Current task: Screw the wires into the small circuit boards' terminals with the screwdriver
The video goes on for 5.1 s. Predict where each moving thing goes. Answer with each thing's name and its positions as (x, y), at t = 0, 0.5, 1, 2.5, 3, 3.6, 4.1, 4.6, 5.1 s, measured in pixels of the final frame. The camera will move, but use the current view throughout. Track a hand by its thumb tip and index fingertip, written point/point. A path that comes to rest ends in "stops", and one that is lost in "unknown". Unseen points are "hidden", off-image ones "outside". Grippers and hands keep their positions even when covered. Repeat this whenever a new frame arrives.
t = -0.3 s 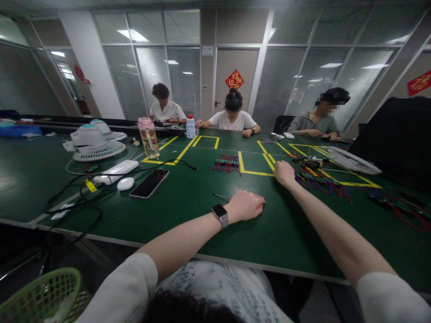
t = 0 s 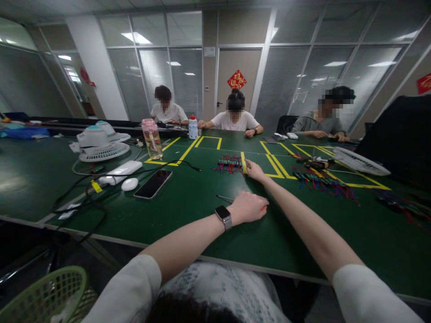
small circuit board with wires: (240, 163) (248, 169) (245, 167) (249, 168) (250, 169) (252, 169) (263, 169) (272, 169) (281, 169)
right hand: (248, 168)/(245, 160) (251, 168)/(248, 169) (249, 168)/(242, 166) (251, 169)/(249, 169) (254, 170)/(250, 169) (256, 169)/(254, 168) (277, 169)/(280, 168) (280, 169)/(284, 170) (284, 169)/(284, 170)

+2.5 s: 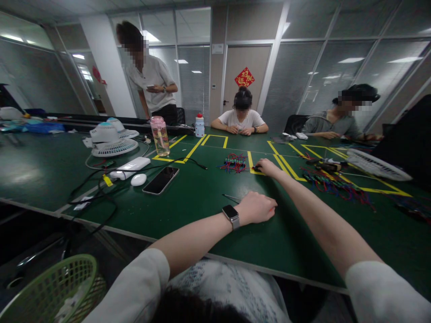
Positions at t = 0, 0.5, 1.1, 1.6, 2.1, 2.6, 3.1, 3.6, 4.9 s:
small circuit board with wires: (257, 168) (257, 169) (260, 168) (271, 169) (281, 169) (290, 169) stops
right hand: (259, 168)/(256, 168) (261, 170)/(257, 168) (263, 169)/(261, 168) (285, 170)/(288, 169) (289, 170)/(293, 171) (293, 170)/(293, 171) unknown

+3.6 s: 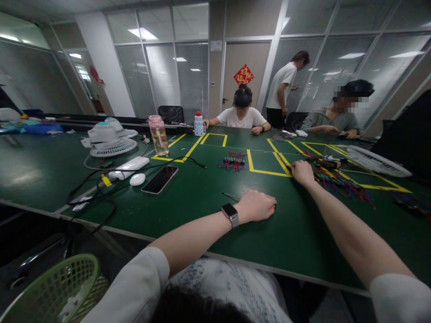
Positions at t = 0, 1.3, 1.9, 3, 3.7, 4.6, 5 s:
orange and black screwdriver: (235, 197) (235, 198) (237, 193) (241, 177) (247, 179) (250, 180) (254, 179)
small circuit board with wires: (292, 167) (290, 167) (270, 178) (242, 204) stops
left hand: (274, 208)/(274, 205) (275, 208)/(274, 205) (276, 206)/(270, 206) (242, 156)/(242, 161) (251, 162)/(250, 167) (255, 166)/(255, 171) (264, 164)/(269, 167)
right hand: (292, 168)/(290, 168) (290, 168)/(290, 169) (273, 180)/(270, 182) (247, 207)/(243, 203) stops

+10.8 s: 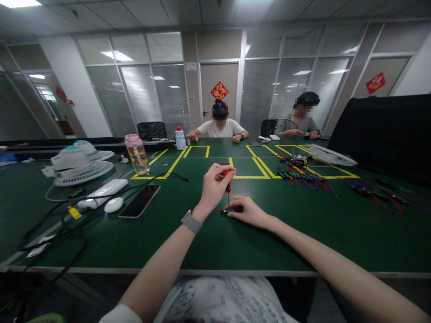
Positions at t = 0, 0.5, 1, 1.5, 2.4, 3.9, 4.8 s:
left hand: (234, 172)/(236, 171) (234, 173)/(238, 170) (231, 170)/(236, 167) (228, 168)/(233, 162) (230, 170)/(233, 170) (231, 172)/(237, 165) (234, 174)/(234, 170)

